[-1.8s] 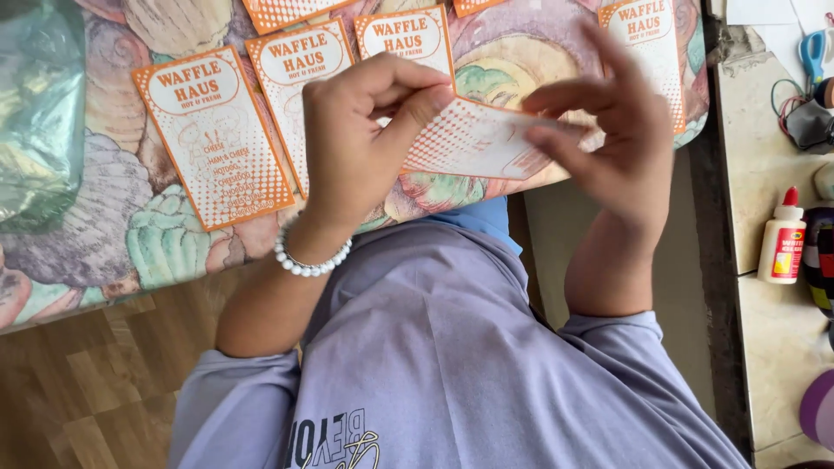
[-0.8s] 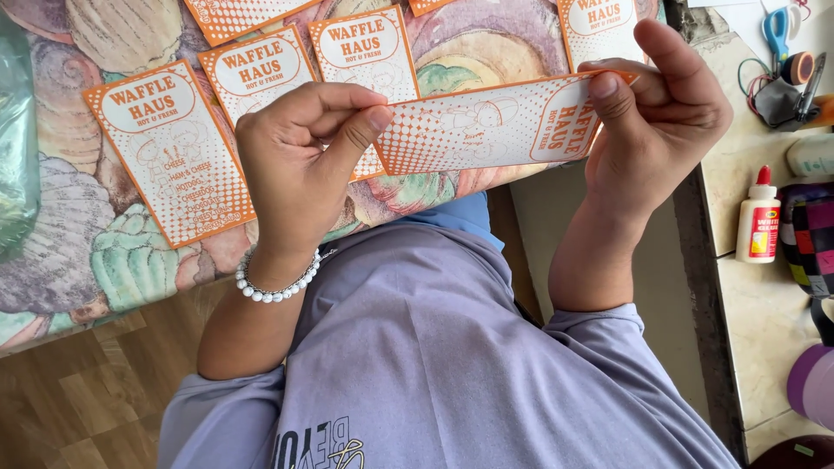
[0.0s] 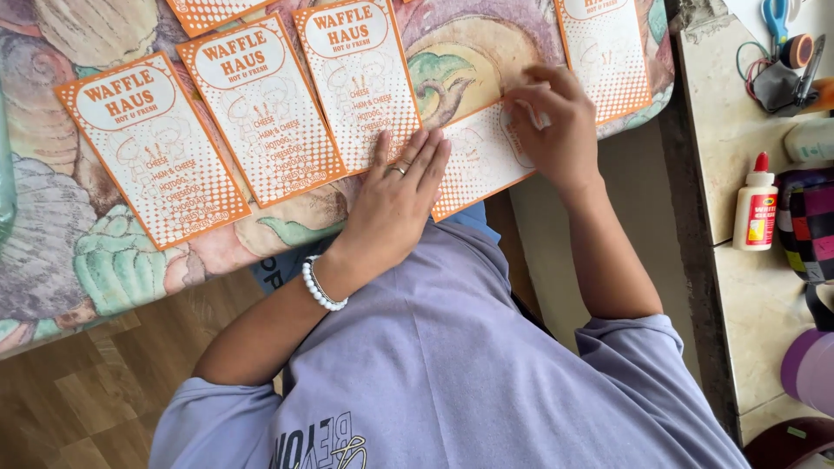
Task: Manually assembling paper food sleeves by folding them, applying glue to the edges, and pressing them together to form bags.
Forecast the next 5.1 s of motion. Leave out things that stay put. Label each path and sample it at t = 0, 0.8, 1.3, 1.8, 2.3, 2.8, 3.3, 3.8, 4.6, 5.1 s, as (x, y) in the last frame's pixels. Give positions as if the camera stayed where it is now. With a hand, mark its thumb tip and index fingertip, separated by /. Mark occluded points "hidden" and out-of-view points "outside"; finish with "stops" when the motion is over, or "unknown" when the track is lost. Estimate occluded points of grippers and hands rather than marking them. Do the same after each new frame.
orange and white paper sleeve: (477, 156) (480, 157) (597, 103) (601, 54) (606, 60) stops
orange and white paper sleeve: (361, 86) (361, 86) (361, 86) (373, 81) (379, 80) (401, 66) (466, 36) (478, 53) (464, 81) (446, 83)
white glue bottle with red tip: (756, 212) (756, 212) (756, 212) (756, 212) (756, 212) (756, 212) (756, 212) (756, 212) outside (504, 148)
left hand: (429, 192)/(449, 144) (457, 198)/(456, 142) (423, 182)/(422, 137) (402, 159)/(407, 151) (409, 150)/(420, 129) (368, 158)/(334, 118) (456, 126)/(471, 117) (426, 170)/(451, 137) (422, 152)/(432, 109) (417, 164)/(423, 121)
right hand: (516, 101)/(510, 96) (547, 174)/(596, 137) (646, 85)/(692, 16) (650, 14)/(671, 19) (443, 178)/(452, 141) (456, 129)/(465, 102) (512, 105)/(506, 99) (638, 134)/(678, 116) outside (474, 143)/(492, 157)

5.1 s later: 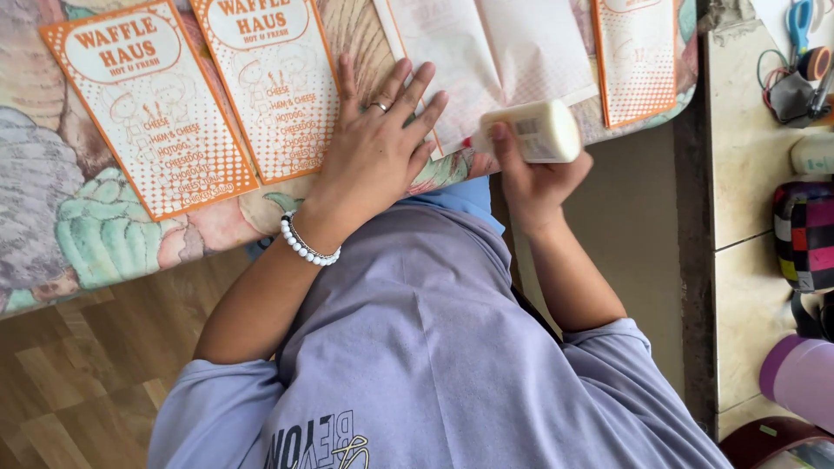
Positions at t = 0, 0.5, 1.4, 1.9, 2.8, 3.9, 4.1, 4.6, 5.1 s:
orange and white paper sleeve: (487, 55) (485, 55) (489, 61) (491, 63) (481, 73) (463, 62) (454, 64) stops
white glue bottle with red tip: (528, 133) (503, 139) (519, 135) (525, 131) (674, 131) (527, 148) (577, 128) (583, 120) (575, 121)
left hand: (437, 143)/(447, 98) (433, 140)/(443, 96) (437, 141)/(444, 96) (439, 141)/(444, 96) (434, 115)/(457, 98) (443, 156)/(454, 122) stops
right hand: (499, 125)/(514, 142) (480, 135)/(507, 150) (501, 128)/(534, 138) (506, 122)/(524, 136) (701, 126)/(673, 122) (506, 142)/(526, 122) (564, 119)/(573, 120) (572, 110)/(590, 110) (563, 110)/(585, 109)

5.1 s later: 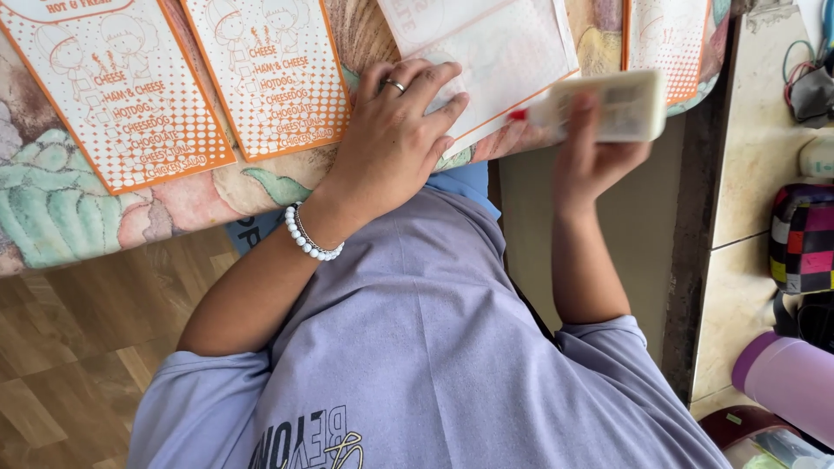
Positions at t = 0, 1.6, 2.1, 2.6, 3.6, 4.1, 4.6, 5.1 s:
orange and white paper sleeve: (467, 33) hidden (522, 39) (513, 82) (496, 112) (483, 117) (430, 80) (491, 95)
white glue bottle with red tip: (599, 108) (784, 188) (768, 224) (759, 225) stops
right hand: (587, 95)/(609, 95) (812, 187)/(771, 192) (756, 220)/(783, 236) (817, 218)/(830, 239) (552, 80)/outside (538, 122)/(657, 3) (506, 113)/outside (565, 76)/outside

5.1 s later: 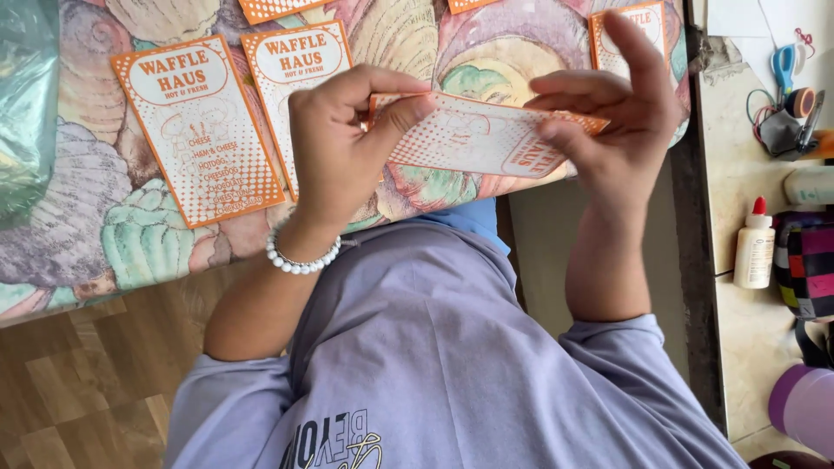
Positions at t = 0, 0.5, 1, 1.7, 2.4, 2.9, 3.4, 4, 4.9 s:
orange and white paper sleeve: (482, 137) (499, 120) (504, 125) (486, 138) (495, 151) (640, 89) stops
orange and white paper sleeve: (294, 104) (294, 104) (294, 104) (294, 104) (294, 104) (294, 104) (318, 105) (470, 95) (475, 102)
left hand: (431, 96)/(422, 92) (414, 100)/(414, 92) (421, 94)/(421, 94) (463, 167)/(459, 114) (480, 202)/(463, 143) (363, 185)/(362, 150) (360, 164)/(371, 146) (418, 159)/(398, 118) (447, 166)/(465, 140)
right hand: (540, 122)/(608, 30) (594, 81)/(655, 35) (599, 70)/(622, 57) (527, 84)/(534, 63) (552, 186)/(583, 153) (688, 89)/(704, 51) (551, 153)/(563, 117) (520, 118)/(547, 77) (728, 269)/(762, 245)

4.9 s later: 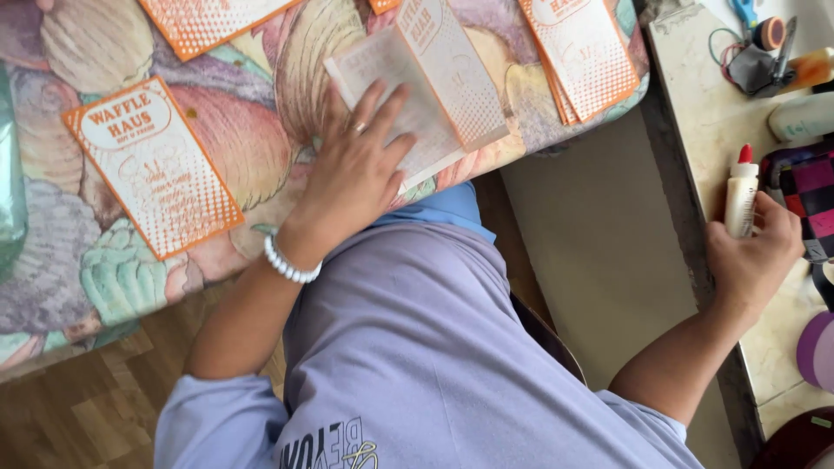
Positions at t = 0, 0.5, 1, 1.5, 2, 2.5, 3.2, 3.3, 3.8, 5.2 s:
orange and white paper sleeve: (420, 94) (458, 74) (446, 77) (450, 78) (456, 82) (456, 83) (435, 88) (427, 81) (411, 93) (413, 90)
white glue bottle with red tip: (742, 202) (747, 150) (488, 148) (471, 154) (473, 159) (479, 156) (626, 105) (617, 107) (481, 159) (490, 157)
left hand: (404, 161)/(417, 133) (449, 127)/(477, 91) (430, 160)/(459, 118) (410, 173)/(457, 115) (417, 173)/(466, 105) (420, 175)/(467, 106) (367, 145)/(393, 107) (378, 157)/(391, 113) (392, 175)/(403, 145) (385, 180)/(395, 149)
right hand: (727, 221)/(759, 191) (752, 156)/(746, 139) (477, 141)/(500, 147) (462, 147)/(481, 139) (466, 150)/(490, 145) (470, 146)/(485, 138) (646, 91)/(632, 89) (626, 92)/(616, 99) (461, 151)/(484, 141) (477, 144)/(499, 138)

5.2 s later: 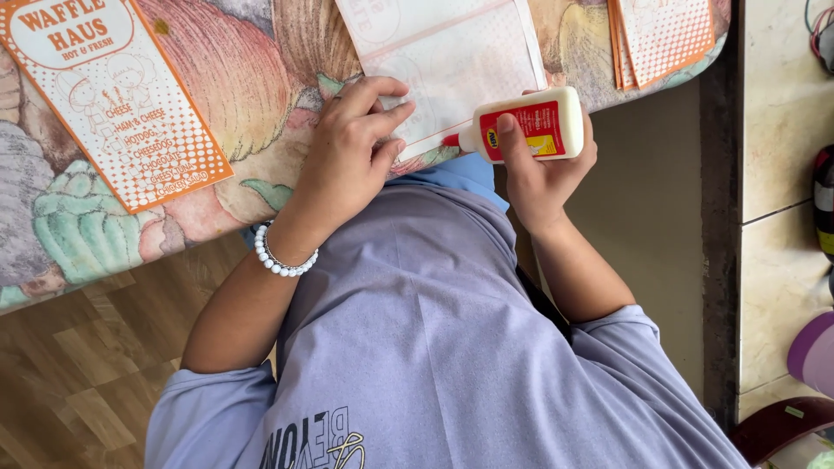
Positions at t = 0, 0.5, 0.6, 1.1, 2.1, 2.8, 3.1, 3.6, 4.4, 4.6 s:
orange and white paper sleeve: (440, 34) (436, 27) (438, 23) (436, 19) (440, 35) (483, 99) (513, 93) (423, 115) (335, 120) (350, 117)
white glue bottle with red tip: (524, 129) (670, 94) (697, 98) (795, 181) (803, 184) stops
left hand: (396, 143)/(413, 108) (397, 144)/(415, 107) (404, 138)/(415, 101) (382, 15)/outside (362, 13)/outside (453, 112)/(457, 26) (469, 123)/(469, 68) (390, 80)/(379, 68) (207, 107)/(236, 70) (181, 130)/(215, 67)
right hand: (513, 113)/(539, 107) (675, 78)/(702, 86) (716, 92)/(713, 88) (810, 193)/(818, 198) (770, 136)/(792, 135) (705, 142)/(729, 134) (608, 129)/(691, 89) (467, 93)/outside (378, 159)/outside (411, 110)/outside

